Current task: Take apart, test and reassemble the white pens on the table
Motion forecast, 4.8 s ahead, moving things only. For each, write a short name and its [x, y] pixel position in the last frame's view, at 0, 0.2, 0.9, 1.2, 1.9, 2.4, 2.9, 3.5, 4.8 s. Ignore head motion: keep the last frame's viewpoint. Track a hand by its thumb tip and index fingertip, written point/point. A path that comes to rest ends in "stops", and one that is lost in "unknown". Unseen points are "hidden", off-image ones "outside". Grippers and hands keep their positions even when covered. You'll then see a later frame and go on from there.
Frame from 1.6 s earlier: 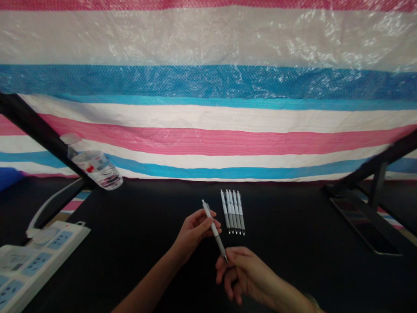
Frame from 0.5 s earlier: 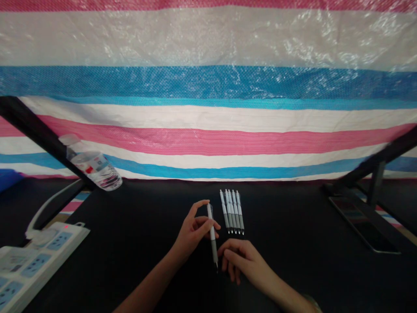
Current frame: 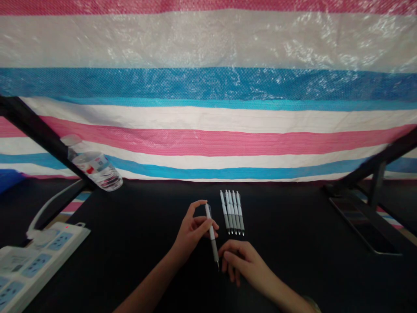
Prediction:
white pen with grey grip: [212, 235] [211, 232] [213, 221] [218, 216] stops
white pen with grey grip: [225, 212] [225, 212] [225, 212] [223, 215] [232, 222] [216, 234] [214, 235] [215, 235] [212, 236]
left hand: [214, 219]/[206, 203] [213, 217]/[204, 203] [216, 208]/[207, 194] [219, 206]/[218, 192] [213, 228]/[213, 212] [212, 220]/[211, 217] [213, 221]/[216, 221] [213, 220]/[214, 221] [209, 215]/[212, 215]
right hand: [220, 252]/[218, 259] [219, 253]/[217, 260] [234, 241]/[221, 234] [226, 239]/[220, 238] [244, 239]/[236, 236] [237, 237]/[237, 242] [220, 256]/[212, 279] [218, 255]/[215, 267] [222, 252]/[217, 262]

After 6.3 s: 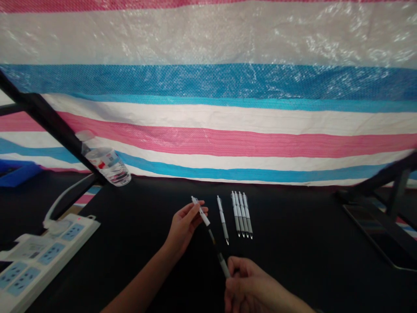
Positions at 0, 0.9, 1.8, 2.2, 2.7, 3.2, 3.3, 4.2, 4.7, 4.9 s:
white pen with grey grip: [211, 235] [220, 242] [219, 236] [219, 235] [220, 233] [220, 234] [221, 234] [221, 235] [217, 241] [216, 239]
left hand: [201, 204]/[203, 202] [219, 221]/[220, 220] [215, 217]/[216, 215] [215, 217]/[216, 215] [214, 216]/[215, 213] [213, 216]/[216, 212] [213, 216]/[217, 212] [214, 216]/[218, 210] [218, 222]/[215, 209] [218, 222]/[213, 207]
right hand: [222, 282]/[229, 276] [228, 256]/[224, 272] [229, 255]/[227, 266] [229, 253]/[228, 268] [233, 246]/[232, 274] [233, 248]/[232, 277] [233, 246]/[231, 276] [232, 247]/[225, 282] [232, 246]/[223, 263] [232, 245]/[224, 263]

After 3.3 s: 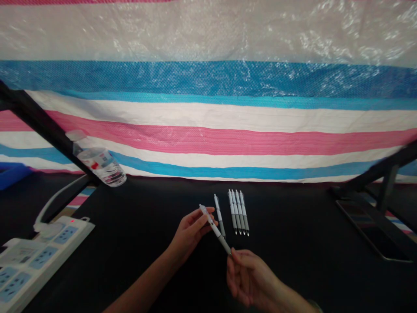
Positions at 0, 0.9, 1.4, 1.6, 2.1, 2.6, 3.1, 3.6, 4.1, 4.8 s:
white pen with grey grip: [217, 232] [217, 234] [213, 240] [212, 238] [210, 237] [212, 235] [215, 217] [221, 218] [220, 214] [220, 214]
white pen with grey grip: [233, 212] [233, 212] [233, 212] [233, 212] [233, 212] [233, 212] [233, 212] [233, 212] [233, 212] [246, 227]
left hand: [209, 215]/[213, 210] [210, 215]/[214, 208] [215, 221]/[211, 208] [214, 221]/[209, 206] [210, 215]/[204, 203] [211, 212]/[205, 202] [216, 201]/[212, 190] [217, 218]/[219, 204] [224, 236]/[231, 225] [218, 230]/[218, 216]
right hand: [229, 244]/[228, 273] [228, 245]/[222, 279] [228, 244]/[220, 261] [228, 243]/[221, 261] [228, 243]/[220, 261] [228, 242]/[220, 259] [229, 242]/[220, 257] [236, 242]/[229, 242] [233, 238]/[227, 233] [261, 233]/[263, 233]

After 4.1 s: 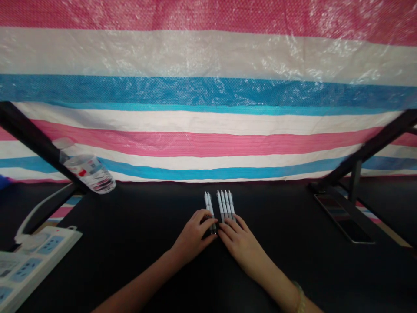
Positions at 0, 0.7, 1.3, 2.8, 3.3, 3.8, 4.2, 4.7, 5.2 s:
white pen with grey grip: [222, 211] [231, 222] [206, 231] [206, 237] [205, 236] [204, 237] [198, 231] [205, 239] [206, 240]
left hand: [214, 234]/[220, 223] [207, 228]/[207, 215] [200, 221]/[201, 218] [200, 219]/[203, 219] [199, 218]/[202, 218] [196, 215]/[198, 215] [183, 206]/[186, 206] [201, 221]/[200, 221] [202, 224]/[202, 225]
right hand: [222, 236]/[217, 231] [244, 226]/[245, 226] [219, 241]/[207, 254] [213, 248]/[211, 257] [213, 249]/[213, 256] [210, 264]/[216, 260] [211, 268]/[216, 260] [211, 263]/[218, 258] [214, 249]/[216, 262]

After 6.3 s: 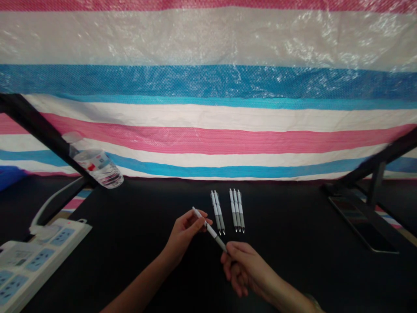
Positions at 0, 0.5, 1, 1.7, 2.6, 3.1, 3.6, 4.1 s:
white pen with grey grip: [212, 233] [212, 235] [206, 237] [206, 236] [208, 219] [211, 215] stops
white pen with grey grip: [233, 210] [233, 210] [233, 210] [233, 210] [233, 210] [233, 210] [231, 212] [252, 245]
left hand: [206, 218]/[206, 217] [206, 220]/[206, 219] [208, 219]/[203, 205] [207, 218]/[202, 205] [209, 204]/[206, 192] [211, 213]/[209, 201] [211, 229]/[214, 213] [211, 246]/[211, 220]
right hand: [225, 242]/[222, 258] [224, 247]/[224, 267] [221, 246]/[214, 258] [220, 250]/[217, 259] [220, 253]/[217, 258] [236, 239]/[226, 232] [229, 234]/[225, 233] [264, 241]/[268, 242]

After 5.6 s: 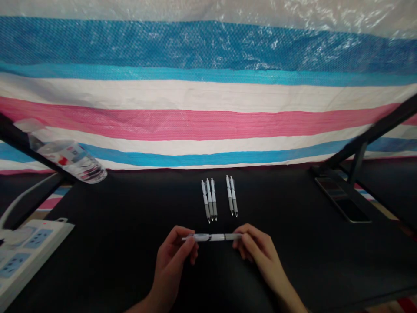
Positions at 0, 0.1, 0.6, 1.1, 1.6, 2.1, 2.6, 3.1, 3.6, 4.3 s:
white pen with grey grip: [216, 237] [216, 240] [215, 238] [216, 233] [218, 230] [211, 238] [210, 240] [210, 239] [207, 237] [202, 236]
left hand: [193, 236]/[194, 239] [193, 236]/[194, 239] [193, 235]/[194, 239] [189, 230]/[189, 234] [185, 227]/[185, 231] [200, 237]/[198, 241] [197, 234]/[196, 240] [197, 233]/[196, 241] [201, 231]/[199, 229] [202, 222]/[195, 205]
right hand: [239, 232]/[234, 243] [239, 231]/[237, 249] [240, 230]/[240, 249] [245, 232]/[246, 235] [256, 229]/[256, 232] [235, 237]/[233, 247] [235, 238]/[232, 243] [232, 240]/[232, 250] [227, 245]/[234, 264] [221, 251]/[220, 258]

